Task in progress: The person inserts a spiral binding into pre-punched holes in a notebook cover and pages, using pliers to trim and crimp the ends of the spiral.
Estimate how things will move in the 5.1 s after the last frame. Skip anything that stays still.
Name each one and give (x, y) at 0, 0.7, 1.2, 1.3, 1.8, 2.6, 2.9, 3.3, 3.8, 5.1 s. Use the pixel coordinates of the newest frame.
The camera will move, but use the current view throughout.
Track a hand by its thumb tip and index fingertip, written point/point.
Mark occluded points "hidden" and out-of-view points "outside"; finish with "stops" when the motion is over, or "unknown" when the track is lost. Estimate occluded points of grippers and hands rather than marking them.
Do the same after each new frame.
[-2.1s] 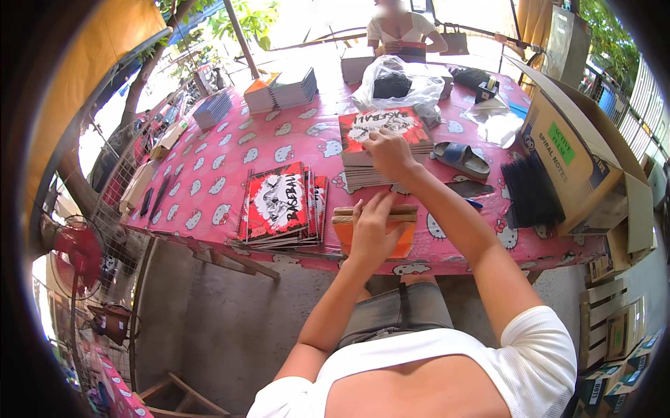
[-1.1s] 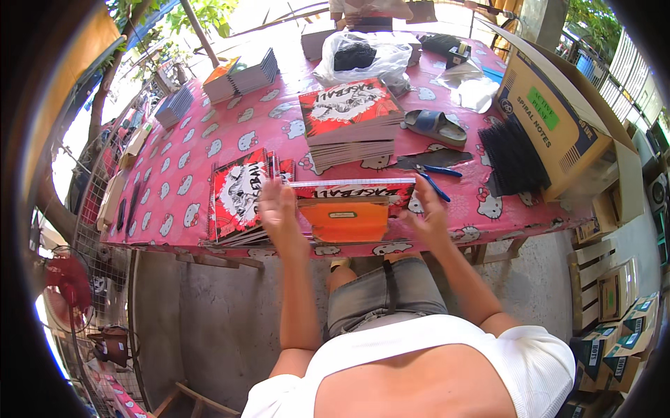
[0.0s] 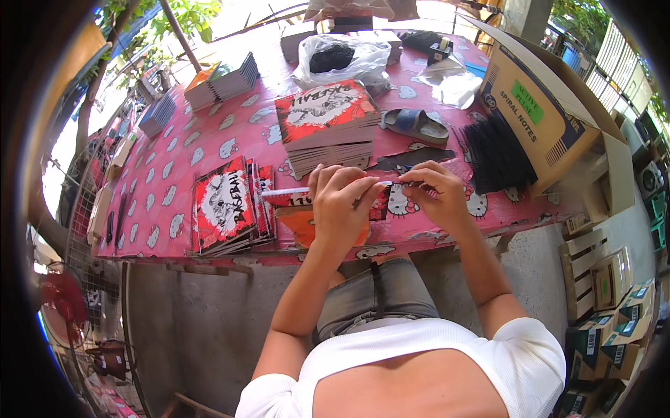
red Baseball notebook: (312, 199) (312, 198) (316, 202) (314, 201) (320, 198) (329, 198) (297, 197) (328, 194) (316, 185) (329, 204)
black spiral coil: (403, 185) (396, 183) (385, 186) (385, 184) (380, 187) hidden hidden hidden hidden (400, 193)
left hand: (379, 185)/(371, 178) (380, 189)/(374, 182) (367, 193)/(357, 185) (366, 192)/(357, 185) (366, 194)/(357, 185) outside outside/(487, 399) outside/(506, 397) outside (352, 200)/(344, 189)
right hand: (406, 187)/(404, 175) (400, 194)/(386, 179) (381, 189)/(387, 175) (380, 192)/(387, 176) (382, 187)/(390, 179) (383, 188)/(382, 176) (386, 187)/(382, 174) (387, 188)/(383, 175) (385, 189)/(383, 175) (405, 139)/(412, 129)

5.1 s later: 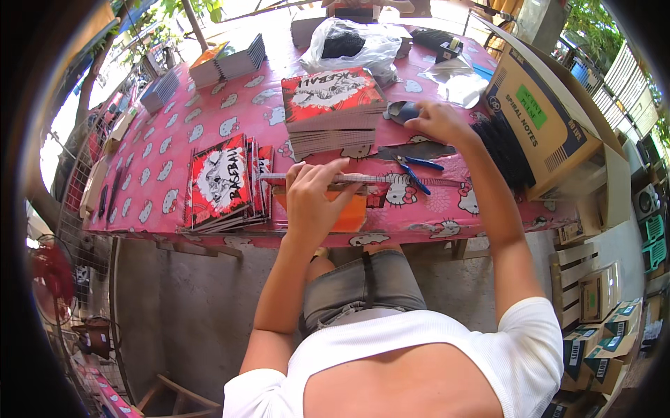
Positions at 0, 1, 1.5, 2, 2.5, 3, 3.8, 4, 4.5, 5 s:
red Baseball notebook: (330, 185) (325, 184) (329, 182) (329, 180) (334, 178) (297, 187) (296, 166) (210, 163) (194, 187) (194, 187)
black spiral coil: (403, 181) (379, 172) (369, 167) (349, 163) (349, 159) (342, 191) (305, 167) (178, 167) hidden hidden
blue slide sandal: (414, 116) (381, 132) (368, 129) (312, 136) (433, 113) (419, 124) stops
blue-handled pliers: (414, 169) (414, 169) (414, 169) (414, 169) (414, 169) (421, 179) (390, 216) (420, 181) (418, 185) hidden
left hand: (353, 183)/(347, 171) (343, 177)/(323, 166) (314, 171)/(292, 159) (282, 172)/(272, 157) (294, 157)/(287, 153) (338, 229)/(331, 222) (266, 205)/(256, 219) (186, 202)/(183, 220) (230, 137)/(147, 148) (344, 111)/(203, 68)
right hand: (411, 129)/(419, 121) (389, 158)/(380, 135) (358, 157)/(346, 129) (331, 153)/(315, 129) (434, 124)/(447, 113) (422, 200)/(422, 178) (406, 220)/(391, 210) (421, 192)/(434, 169) (260, 48)/outside (256, 81)/(288, 16)

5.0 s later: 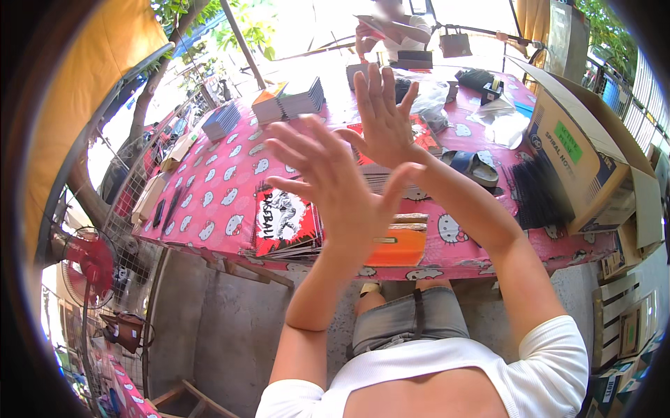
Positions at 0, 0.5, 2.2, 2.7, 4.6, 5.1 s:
left hand: (414, 162)/(304, 118) (456, 203)/(380, 135) (357, 70)/(315, 48) (375, 99)/(350, 65) unknown
right hand: (334, 129)/(359, 73) (334, 121)/(354, 73) (335, 152)/(347, 101) (350, 161)/(364, 102) (353, 227)/(357, 163) (359, 218)/(366, 156)

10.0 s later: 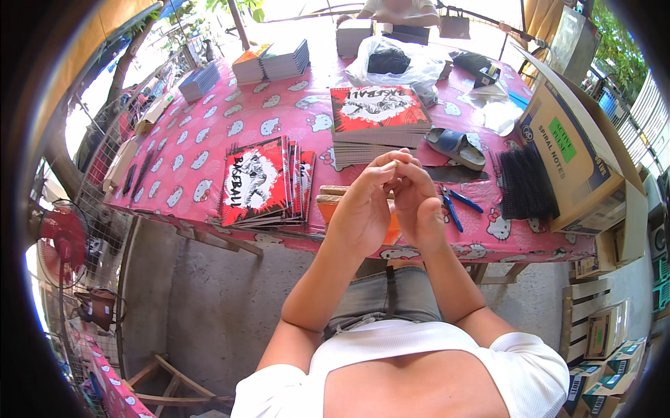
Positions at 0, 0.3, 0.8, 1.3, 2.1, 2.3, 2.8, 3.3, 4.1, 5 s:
red Baseball notebook: (379, 109) (379, 109) (379, 109) (379, 109) (379, 109) (379, 109) (400, 94) (395, 154) (387, 174) (371, 192)
blue-handled pliers: (454, 203) (454, 203) (454, 203) (454, 203) (454, 203) (454, 203) (454, 203) (454, 203) (454, 203) (430, 255)
left hand: (382, 168)/(403, 152) (384, 171)/(398, 152) (377, 177)/(393, 164) (348, 170)/(367, 154) (375, 205)/(398, 200) (371, 200)/(364, 171) (391, 214)/(353, 156) (342, 159)/(329, 145) (338, 171)/(313, 140) (327, 242)/(306, 220)
right hand: (443, 202)/(391, 162) (436, 213)/(389, 164) (432, 221)/(387, 172) (397, 183)/(430, 129) (385, 206)/(369, 174) (414, 96)/(420, 93) (431, 97)/(447, 94) (430, 190)/(438, 166) (416, 208)/(419, 187) (436, 241)/(433, 218)

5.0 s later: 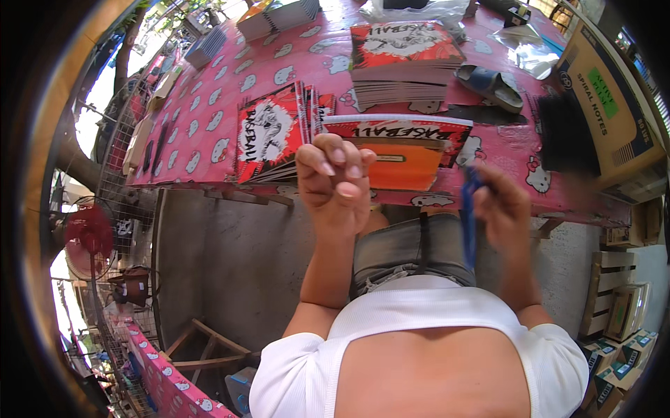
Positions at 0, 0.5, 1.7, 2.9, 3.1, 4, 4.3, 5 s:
blue-handled pliers: (470, 209) (391, 240) (395, 244) (401, 239) (403, 241) (391, 240) (396, 238) (401, 241)
left hand: (345, 193)/(321, 168) (364, 201)/(315, 191) (372, 212)/(328, 193) (366, 222)/(334, 214) (367, 223)/(337, 219) (363, 212)/(348, 207) (367, 214)/(333, 195) (369, 233)/(336, 214)
right hand: (475, 190)/(472, 163) (404, 236)/(383, 215) (409, 239)/(401, 213) (405, 235)/(385, 226) (404, 237)/(385, 228) (413, 233)/(406, 206) (408, 235)/(398, 213) (404, 240)/(386, 227)

